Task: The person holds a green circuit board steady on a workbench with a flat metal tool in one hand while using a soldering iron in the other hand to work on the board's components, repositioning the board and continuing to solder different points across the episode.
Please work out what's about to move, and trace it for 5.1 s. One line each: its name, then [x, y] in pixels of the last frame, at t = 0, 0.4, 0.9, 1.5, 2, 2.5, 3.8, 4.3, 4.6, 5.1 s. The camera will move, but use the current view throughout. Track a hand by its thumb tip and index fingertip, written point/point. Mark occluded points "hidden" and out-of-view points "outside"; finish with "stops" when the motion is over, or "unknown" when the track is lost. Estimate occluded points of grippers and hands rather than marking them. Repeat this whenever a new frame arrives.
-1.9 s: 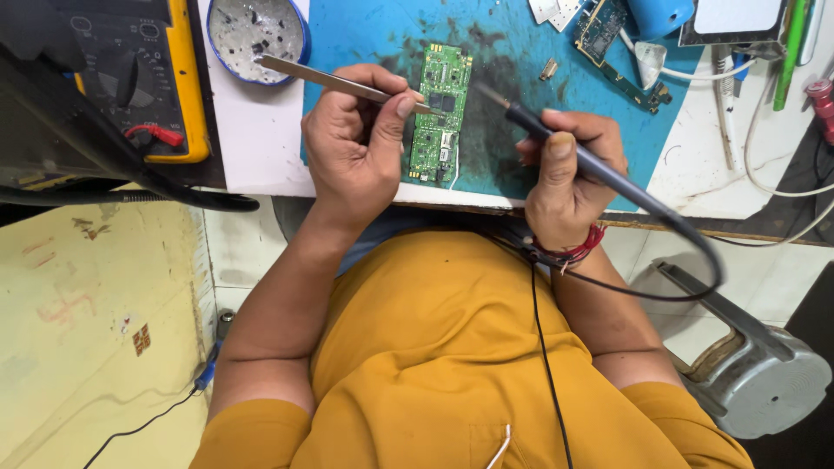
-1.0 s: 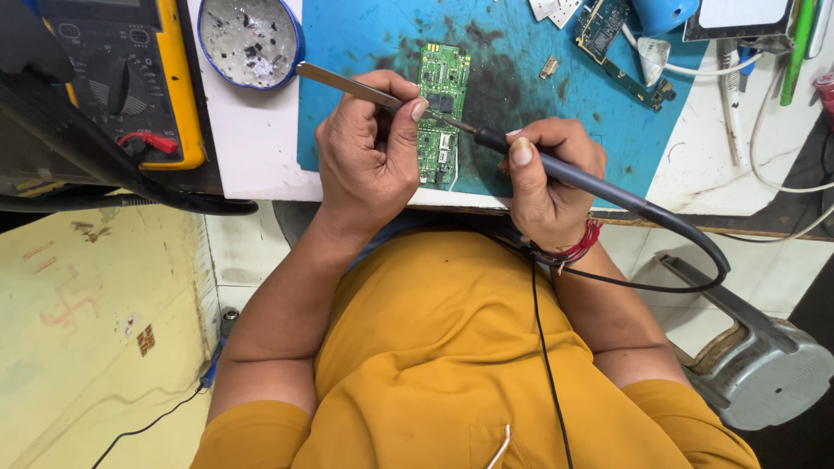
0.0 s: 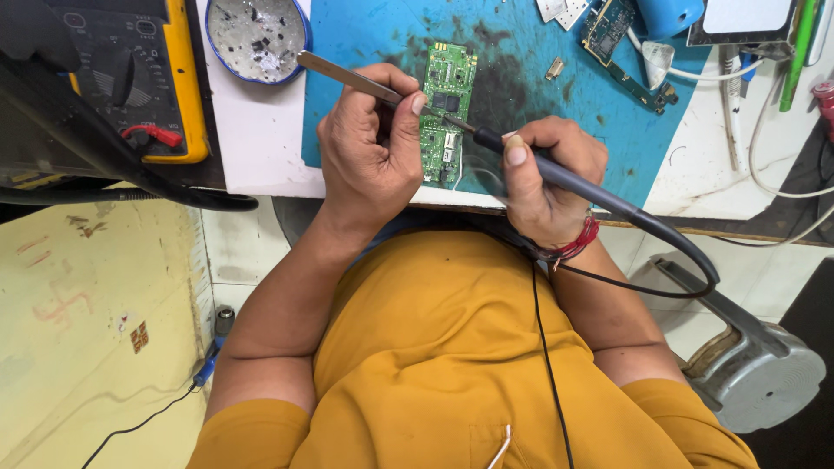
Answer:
flat metal tweezers: [370, 86] [371, 86] [397, 100] [406, 104] stops
dark grey soldering iron: [545, 167] [549, 166] [567, 170] [567, 166] [568, 167] [566, 164] [549, 171] [550, 176] [549, 176] [552, 184]
left hand: [419, 93]/[409, 85] [420, 94]/[411, 86] [443, 106]/[436, 102] [450, 106]/[442, 100] stops
right hand: [514, 138]/[521, 146] [521, 135]/[526, 145] [543, 141]/[544, 143] [542, 135]/[543, 142] [541, 134]/[544, 141] [541, 131]/[544, 139] [522, 147]/[533, 147] [522, 147]/[533, 153] [522, 150]/[534, 155] [525, 157]/[536, 161]

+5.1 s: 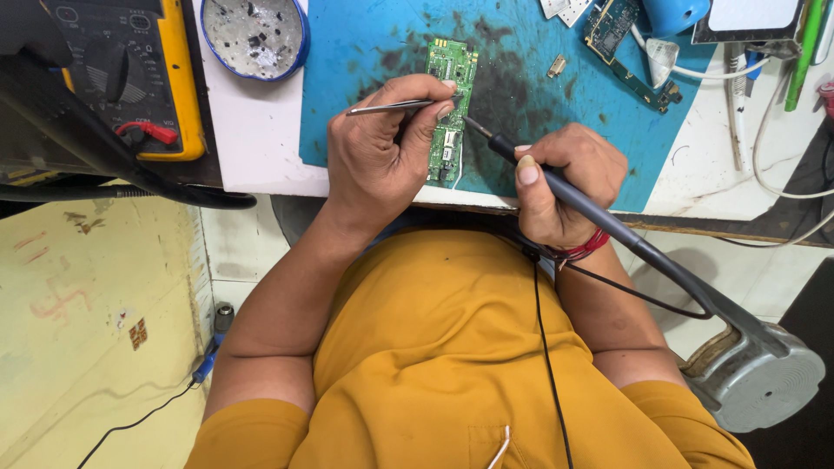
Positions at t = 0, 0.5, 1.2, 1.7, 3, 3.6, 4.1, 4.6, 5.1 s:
dark grey soldering iron: [553, 184] [553, 189] [553, 188] [560, 191] [552, 195] [549, 198] [548, 203] [550, 203] [555, 196]
right hand: [525, 156]/[536, 160] [525, 160]/[539, 166] [526, 161]/[537, 167] [535, 163]/[545, 168] [524, 169]/[534, 173] [523, 170]/[533, 175] [521, 173]/[532, 177] [523, 172]/[532, 178] [531, 164]/[541, 167]

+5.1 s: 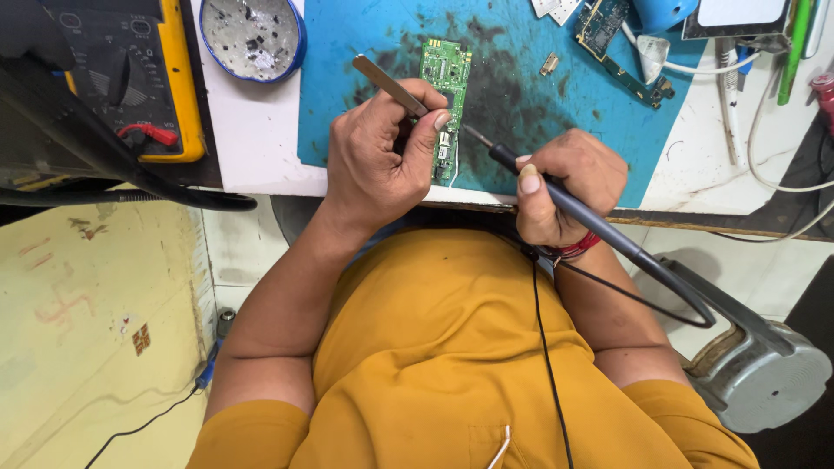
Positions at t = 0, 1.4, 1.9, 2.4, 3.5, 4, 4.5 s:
green circuit board: [439, 111] [438, 94] stops
dark grey soldering iron: [551, 193] [532, 192] stops
right hand: [527, 162]/[536, 164] [510, 162]/[523, 168] [510, 164]/[523, 168] [509, 164]/[520, 170] [509, 162]/[518, 166] [507, 162]/[517, 167] [512, 160]/[524, 163]

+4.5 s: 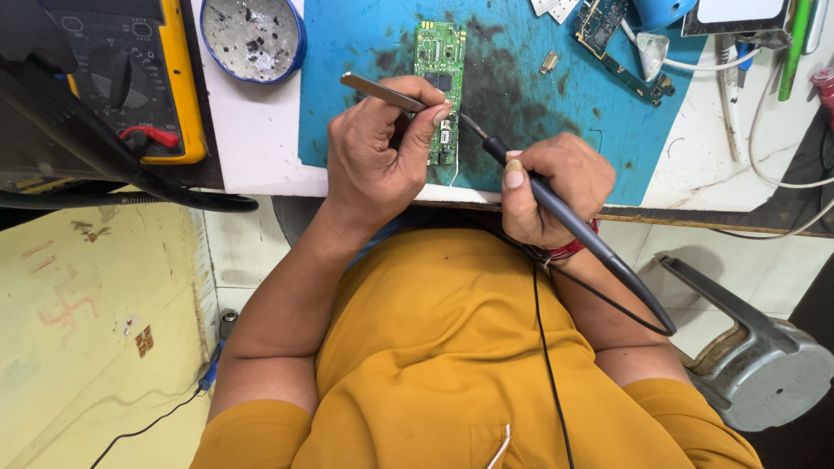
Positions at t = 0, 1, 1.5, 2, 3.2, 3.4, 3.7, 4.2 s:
dark grey soldering iron: [536, 189] [533, 190] [535, 190] [534, 190] [538, 190] [538, 191] [544, 169] [543, 186]
right hand: [513, 159]/[524, 161] [510, 160]/[519, 162] [510, 159]/[519, 161] [510, 158]/[520, 162] [512, 161]/[522, 166] [512, 162]/[522, 166] [523, 152]/[541, 143] [516, 155]/[526, 158]

